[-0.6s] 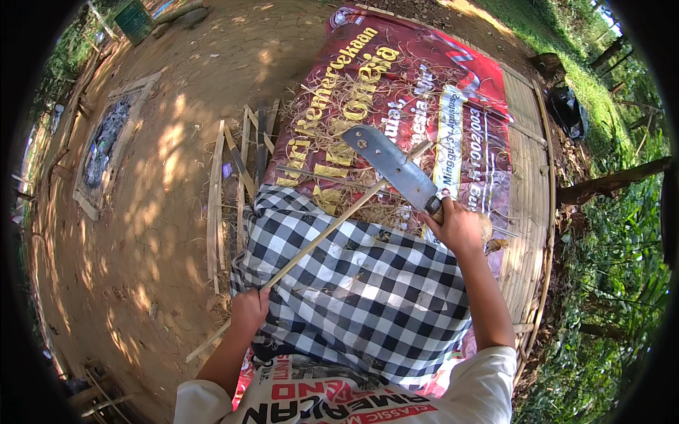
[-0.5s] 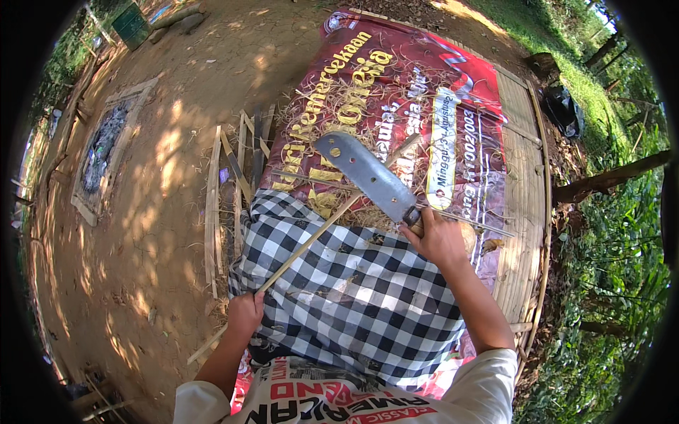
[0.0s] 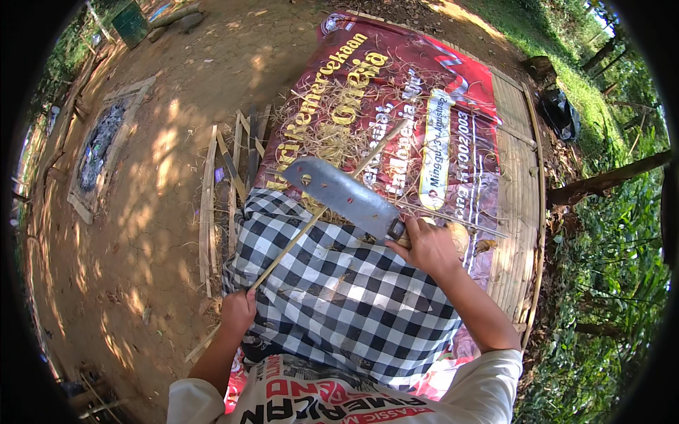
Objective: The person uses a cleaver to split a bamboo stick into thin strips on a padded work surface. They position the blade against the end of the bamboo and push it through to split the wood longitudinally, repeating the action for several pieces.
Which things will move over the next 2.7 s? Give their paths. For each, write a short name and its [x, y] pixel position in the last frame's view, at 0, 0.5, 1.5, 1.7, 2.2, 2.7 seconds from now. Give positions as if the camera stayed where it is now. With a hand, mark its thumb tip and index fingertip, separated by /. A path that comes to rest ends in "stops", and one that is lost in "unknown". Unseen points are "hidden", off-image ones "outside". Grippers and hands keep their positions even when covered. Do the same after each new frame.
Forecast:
steel cleaver with wooden handle: [363, 208] [373, 209] [343, 228] [315, 235] [338, 215] [312, 233]
long thin bamboo strip: [300, 234] [301, 237] [294, 243] [291, 248] stops
right hand: [388, 244]/[414, 229] [398, 241]/[424, 228] [360, 260]/[384, 248] [337, 266]/[360, 251] [360, 239]/[383, 231] [336, 257]/[354, 241]

